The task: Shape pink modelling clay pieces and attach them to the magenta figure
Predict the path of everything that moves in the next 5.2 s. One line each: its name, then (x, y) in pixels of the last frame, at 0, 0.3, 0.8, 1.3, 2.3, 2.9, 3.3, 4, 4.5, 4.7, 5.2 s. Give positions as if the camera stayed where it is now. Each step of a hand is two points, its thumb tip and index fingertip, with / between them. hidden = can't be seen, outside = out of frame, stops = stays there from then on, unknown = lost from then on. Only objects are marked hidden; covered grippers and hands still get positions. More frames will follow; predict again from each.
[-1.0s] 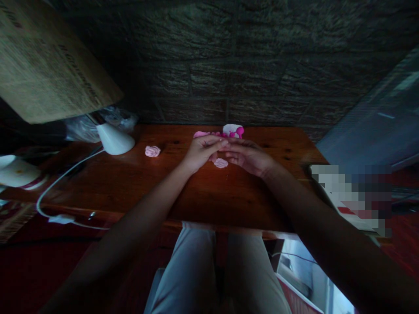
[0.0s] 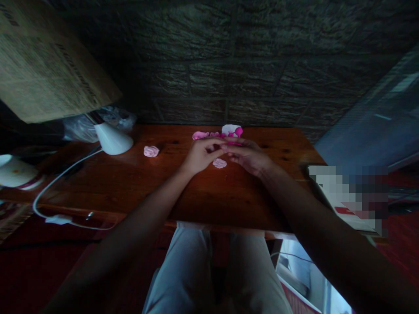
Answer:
left hand: (227, 149)/(228, 147) (228, 149)/(228, 150) (227, 149)/(227, 150) (231, 151)/(223, 150) (231, 151)/(228, 150) (227, 150)/(225, 151) (229, 150)/(229, 149) (228, 150)/(223, 150) (228, 151)/(224, 150) (230, 152)/(226, 150) (227, 150)/(221, 152)

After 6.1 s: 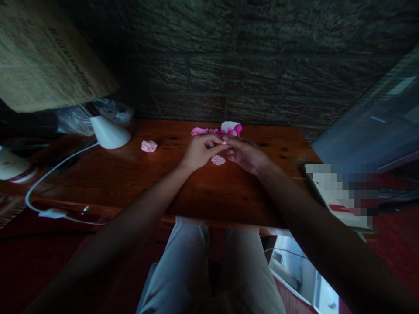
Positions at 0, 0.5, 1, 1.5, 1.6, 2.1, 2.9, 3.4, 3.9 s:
left hand: (231, 145)/(224, 148) (229, 142)/(227, 144) (229, 140)/(230, 140) (227, 140)/(226, 136) (228, 143)/(227, 140) (226, 139)/(224, 134) (231, 151)/(230, 147) stops

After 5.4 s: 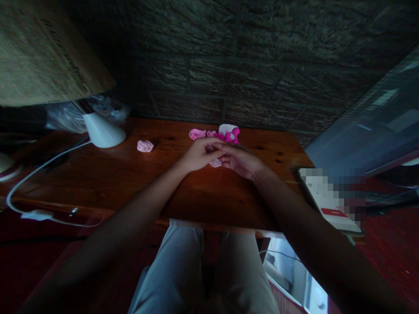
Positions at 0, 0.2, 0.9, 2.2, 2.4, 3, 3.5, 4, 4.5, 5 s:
left hand: (224, 152)/(227, 150) (224, 152)/(227, 151) (224, 153)/(227, 151) (219, 149)/(221, 144) (219, 145)/(223, 143) (222, 151)/(221, 147) (220, 148)/(223, 147) (220, 148)/(222, 148) (222, 147)/(225, 147) (222, 155)/(228, 155)

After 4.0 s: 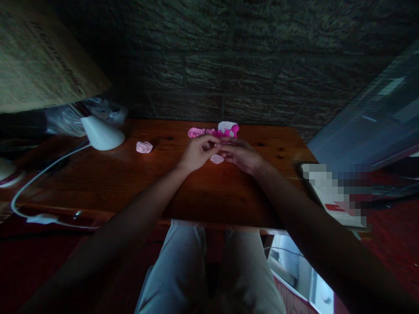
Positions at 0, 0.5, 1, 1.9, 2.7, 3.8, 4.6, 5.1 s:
left hand: (220, 147)/(221, 146) (221, 146)/(224, 145) (221, 154)/(227, 154) (221, 141)/(221, 142) stops
right hand: (215, 147)/(216, 141) (215, 146)/(216, 142) (209, 151)/(213, 152) (217, 137)/(217, 140) (214, 142)/(215, 146) stops

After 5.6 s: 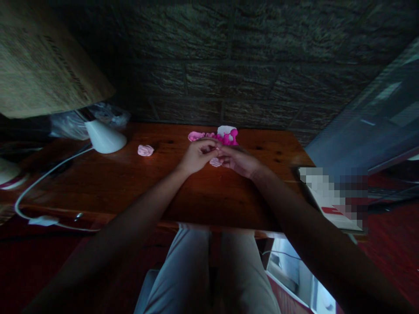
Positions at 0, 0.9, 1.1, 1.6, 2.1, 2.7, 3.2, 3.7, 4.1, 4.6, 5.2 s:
left hand: (220, 151)/(220, 150) (220, 150)/(221, 150) (222, 153)/(221, 149) (224, 153)/(220, 151) (220, 146)/(222, 143) (220, 143)/(221, 142) (219, 143)/(221, 141) (219, 146)/(218, 142) (220, 143)/(220, 141) (221, 143)/(222, 144) (221, 143)/(225, 145)

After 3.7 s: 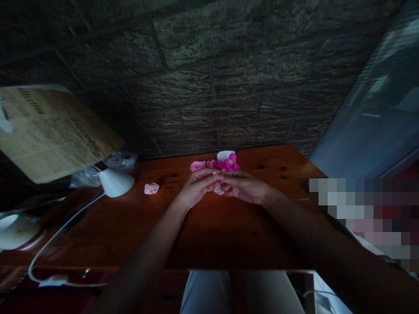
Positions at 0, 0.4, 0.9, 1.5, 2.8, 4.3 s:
left hand: (219, 177)/(218, 172) (219, 175)/(220, 171) (220, 174)/(222, 173) (220, 174)/(225, 173) (217, 169)/(223, 170) (224, 176)/(225, 182)

